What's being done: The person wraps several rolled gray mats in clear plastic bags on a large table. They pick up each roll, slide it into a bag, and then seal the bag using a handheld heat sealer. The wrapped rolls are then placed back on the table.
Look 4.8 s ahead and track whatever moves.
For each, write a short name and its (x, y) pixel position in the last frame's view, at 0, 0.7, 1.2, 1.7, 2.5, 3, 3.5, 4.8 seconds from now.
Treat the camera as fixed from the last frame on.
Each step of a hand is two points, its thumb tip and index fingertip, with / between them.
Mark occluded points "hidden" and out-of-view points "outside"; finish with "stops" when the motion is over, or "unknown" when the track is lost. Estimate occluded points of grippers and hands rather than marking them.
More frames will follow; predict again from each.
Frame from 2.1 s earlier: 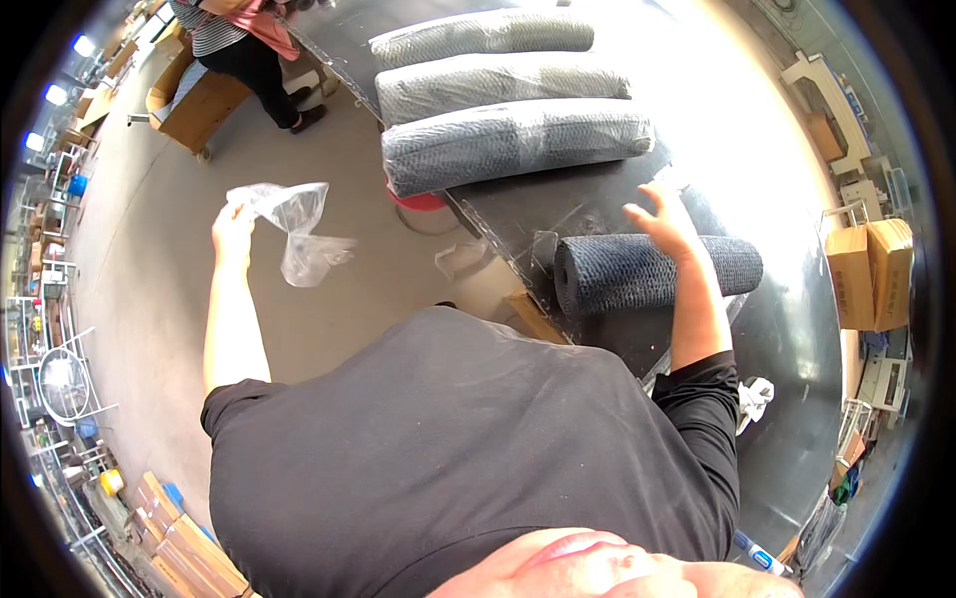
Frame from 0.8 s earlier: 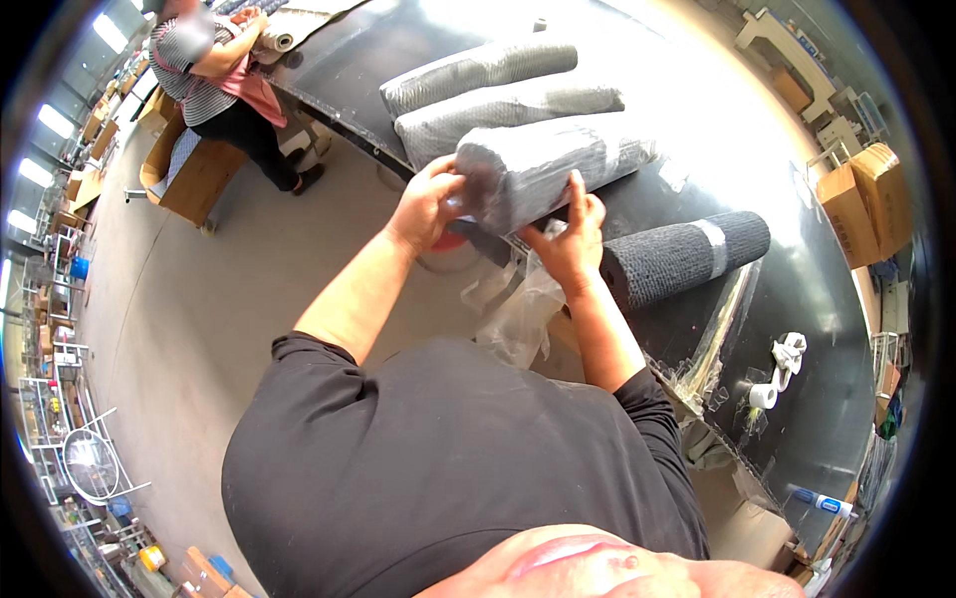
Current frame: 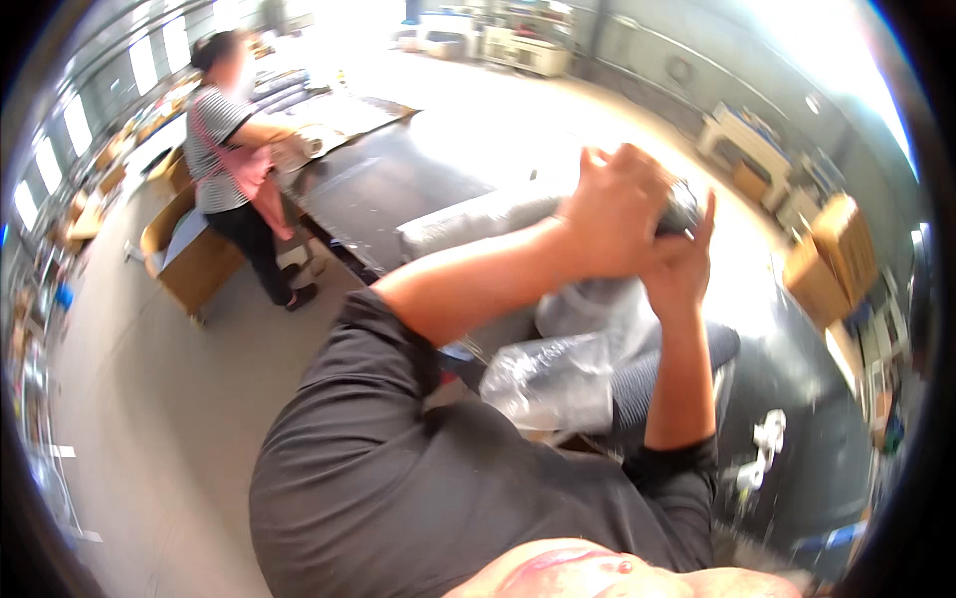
dark gray rolled mat: (612, 277) (621, 262) (641, 273) (636, 243) (637, 256) (633, 253) (634, 261) (630, 286)
clear plastic bag: (550, 381) (559, 328) (587, 333) (592, 324) (584, 360) (602, 347) (595, 358) (596, 368)
clear plastic bag: (612, 277) (621, 262) (641, 273) (632, 249) (634, 261) (630, 259) (630, 266) (622, 294)
left hand: (682, 251)/(666, 177) (662, 215)/(689, 144) (658, 215)/(677, 180) (577, 251)/(593, 232) (659, 199)/(680, 168) (694, 167)/(682, 163) (675, 133)/(671, 130) (636, 212)/(675, 184)
right hand: (634, 246)/(689, 204) (677, 192)/(702, 135) (681, 244)/(704, 188) (699, 189)/(702, 177) (717, 240)/(712, 239) (720, 176)/(715, 191) (731, 185)/(715, 180) (703, 245)/(700, 247)

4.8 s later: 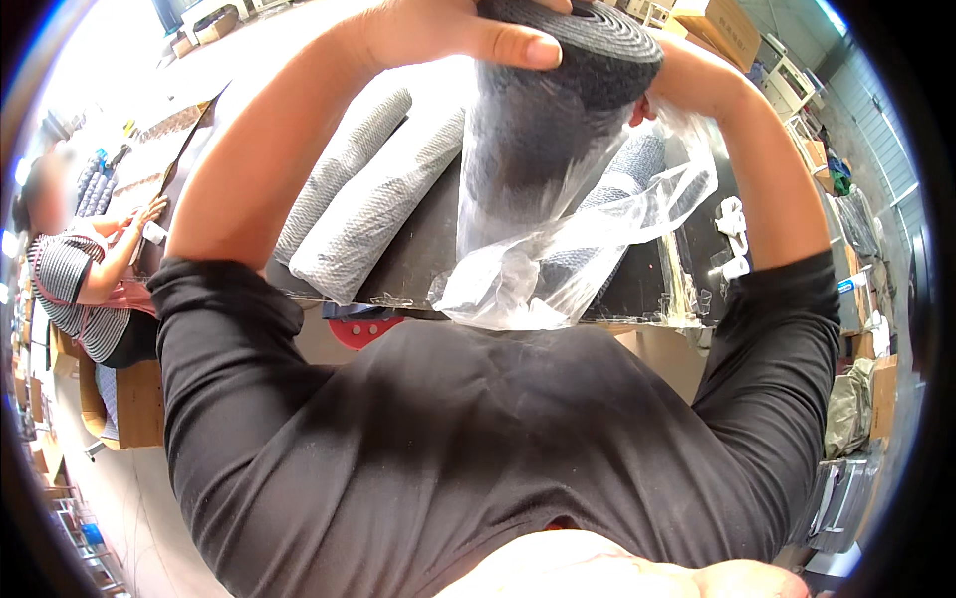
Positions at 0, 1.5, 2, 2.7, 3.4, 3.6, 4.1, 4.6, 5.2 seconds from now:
dark gray rolled mat: (535, 149) (541, 147) (541, 170) (537, 178) (533, 195) (536, 189) (530, 174) (521, 159) (490, 140)
clear plastic bag: (550, 266) (534, 244) (517, 238) (511, 249) (513, 289) (515, 290) (506, 293) (491, 284) (506, 266)
clear plastic bag: (530, 161) (519, 127) (509, 132) (509, 145) (503, 181) (505, 181) (498, 172) (475, 160) (470, 154)
left hand: (524, 73)/(568, 15) outside/(553, 7) (471, 23)/(587, 41) (485, 41)/(626, 48) (548, 65)/(694, 107) (512, 53)/(656, 80) (471, 57)/(531, 24) (432, 76)/(440, 58) (403, 49)/(415, 37)
right hand: (613, 74)/(607, 77) (615, 50)/(613, 35) (639, 91)/(613, 55) (643, 98)/(613, 53) (655, 117)/(624, 60) (644, 113)/(621, 60) (647, 91)/(630, 61) (600, 31)/(584, 20) outside

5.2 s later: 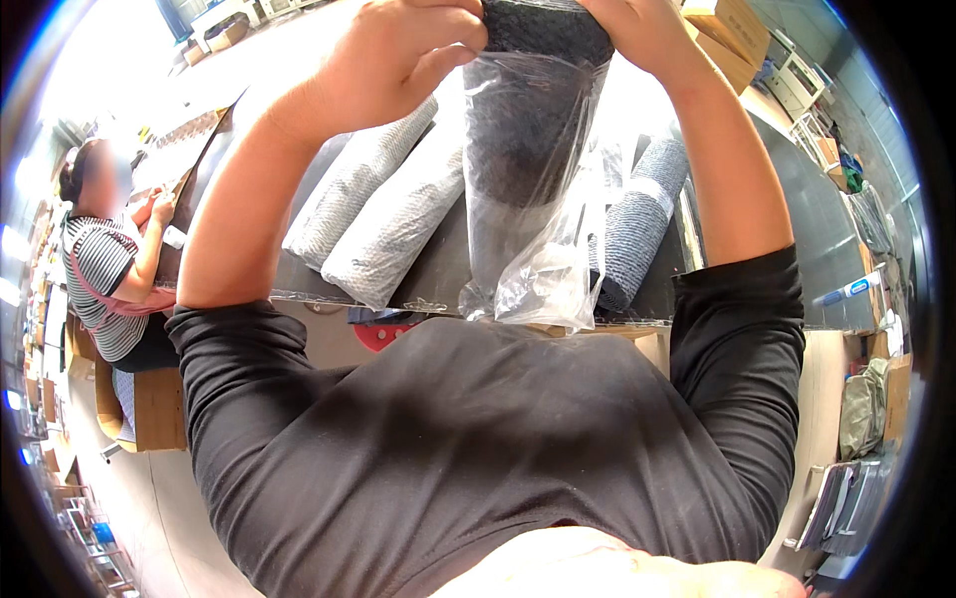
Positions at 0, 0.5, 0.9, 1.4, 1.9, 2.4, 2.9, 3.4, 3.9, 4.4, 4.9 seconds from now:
dark gray rolled mat: (530, 149) (535, 158) (519, 188) (580, 153) (552, 175) (582, 261) stops
dark gray rolled mat: (400, 212) (400, 212) (400, 212) (400, 212) (400, 212) (400, 212) (400, 212) (400, 212) (400, 212) (400, 212) (447, 218)
clear plastic bag: (556, 272) (537, 296) (520, 307) (581, 286) (559, 313) (508, 366) (703, 474) (734, 481) (647, 349) hidden hidden
clear plastic bag: (526, 164) (496, 188) (504, 227) (544, 222) (530, 242) (527, 268) (567, 403) (595, 461) (577, 415) hidden hidden
clear plastic bag: (400, 212) (400, 212) (400, 212) (400, 212) (400, 212) (400, 212) (400, 212) (400, 212) (400, 212) (400, 212) (447, 218)
left hand: (466, 60)/(479, 50) (460, 117)/(434, 105) (476, 135)/(474, 132) (474, 278)/(468, 279) (464, 378)/(462, 372) (454, 352)/(480, 349) (522, 384)/(516, 353) (572, 452)/(580, 445) (464, 384)/(459, 366) (326, 294)/(324, 291) (386, 296)/(386, 274)
right hand: outside/(572, 3) (636, 22)/(627, 22) (668, 65)/(637, 61) (679, 43)/(663, 46) (554, 215)/(584, 191) (482, 316)/(471, 275) (634, 439)/(619, 416) (657, 516)/(666, 478) (647, 357)/(642, 360) (636, 325)/(631, 327) (656, 315)/(651, 298)

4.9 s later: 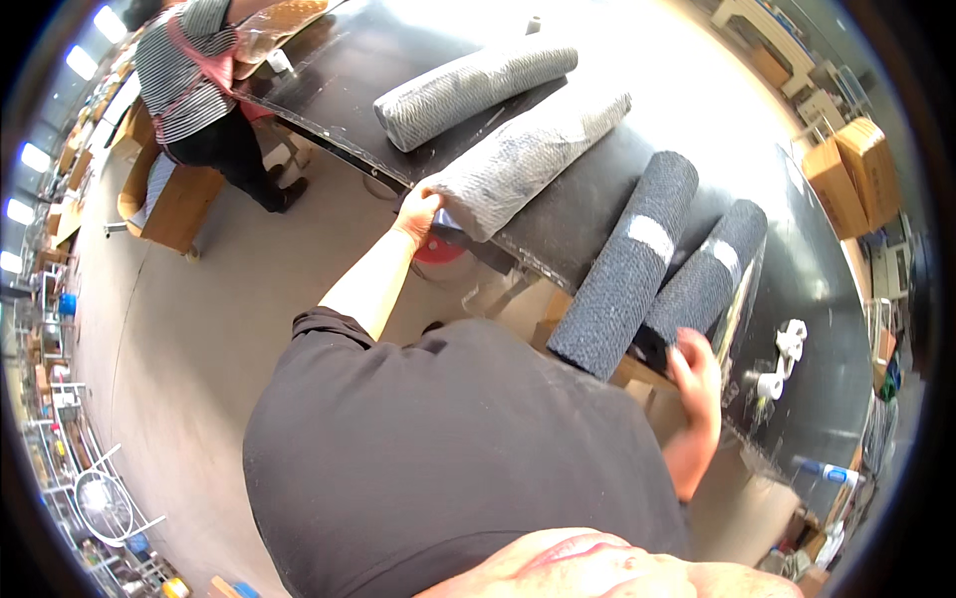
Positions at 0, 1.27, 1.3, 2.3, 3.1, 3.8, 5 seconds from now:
dark gray rolled mat: (530, 154) (589, 108) (588, 108) (607, 98) (596, 105) (607, 98) (616, 118)
clear plastic bag: (530, 154) (584, 105) (583, 105) (605, 94) (574, 120) (563, 146) (477, 233)
left hand: (438, 196)/(449, 178) outside outside (638, 20)/outside (565, 42)/(535, 28) (507, 135)/(525, 111) (463, 244)/(482, 253)
right hand: (668, 351)/(672, 333) (589, 73)/outside (589, 71)/outside outside (791, 15)/(752, 16) (621, 137)/(625, 130) (567, 211)/(571, 222)

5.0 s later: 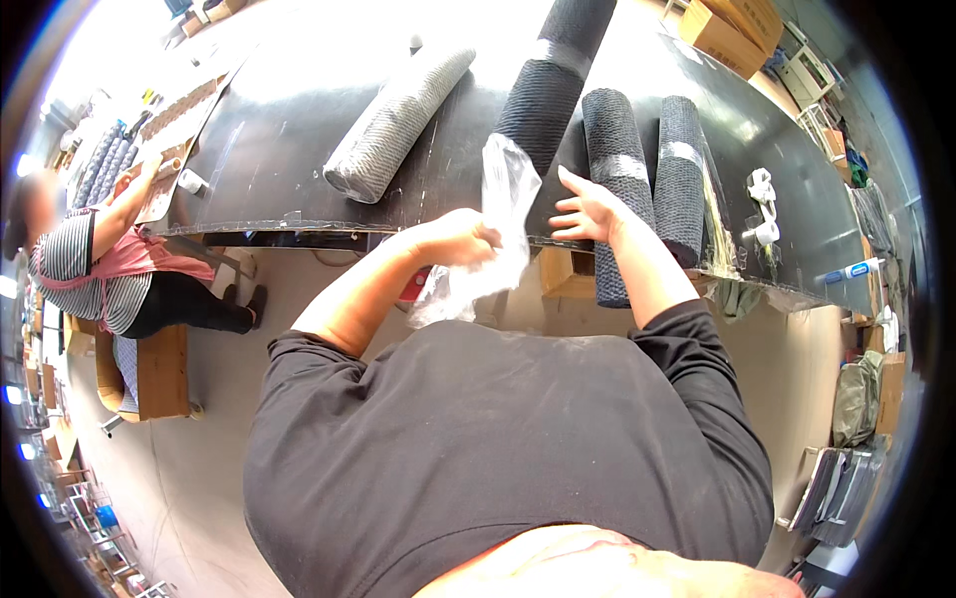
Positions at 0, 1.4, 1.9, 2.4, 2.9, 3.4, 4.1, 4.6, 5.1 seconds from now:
dark gray rolled mat: (550, 82) (552, 102) stops
dark gray rolled mat: (397, 120) (397, 120) (392, 116) (419, 31) (400, 77) (392, 80) (400, 86) (394, 84) (364, 77)
clear plastic bag: (397, 120) (397, 120) (392, 116) (419, 31) (400, 77) (392, 80) (400, 86) (393, 84) (363, 77)
left hand: (483, 255)/(502, 254) (362, 219)/(301, 215) (374, 198)/(312, 178) (393, 48)/outside (387, 7)/outside (330, 0)/outside (336, 15)/outside outside outside
right hand: (553, 181)/(553, 190) (649, 279)/(637, 280) (727, 251)/(741, 239) (360, 64)/outside (406, 46)/outside outside outside outside outside

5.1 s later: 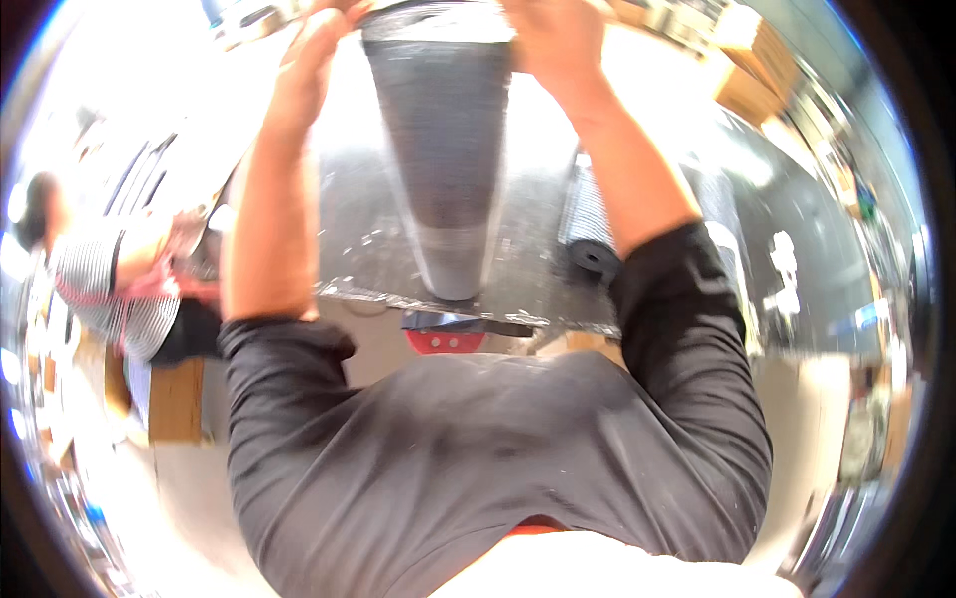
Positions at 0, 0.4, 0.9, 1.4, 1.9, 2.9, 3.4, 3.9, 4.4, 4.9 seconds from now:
dark gray rolled mat: (721, 239) (721, 239) (721, 239) (721, 239) (721, 239) (721, 239) (721, 239) (701, 253) (751, 277) (741, 288)
dark gray rolled mat: (445, 157) (425, 173) (419, 138) (403, 138) (401, 215) (476, 199) stops
clear plastic bag: (445, 157) (437, 185) (439, 209) (499, 327) (592, 451) hidden hidden hidden hidden hidden
white tape roll: (786, 302) (786, 302) (786, 302) (786, 302) (786, 302) (786, 302) (786, 302) (792, 251) (826, 286) (826, 286)
white cloth: (783, 257) (783, 257) (783, 257) (783, 257) (783, 257) (783, 257) (783, 257) (804, 240) (853, 293) (853, 293)
left hand: (348, 27)/(378, 1) (366, 28)/(392, 6) (364, 12)/outside (354, 16)/(348, 7) (311, 152)/(291, 171) (548, 313)/(546, 279) (645, 305)/(644, 271) (696, 262)/(654, 242) (747, 308)/(729, 268) (754, 311)/(726, 284)
right hand: outside/(505, 8) (413, 79)/(467, 57) (468, 277)/(474, 276) (556, 413)/(558, 418) (637, 501)/(631, 506) (689, 323)/(693, 321) (777, 360)/(795, 339) (782, 255)/(779, 247) (798, 272)/(811, 260) (751, 272)/(751, 258)

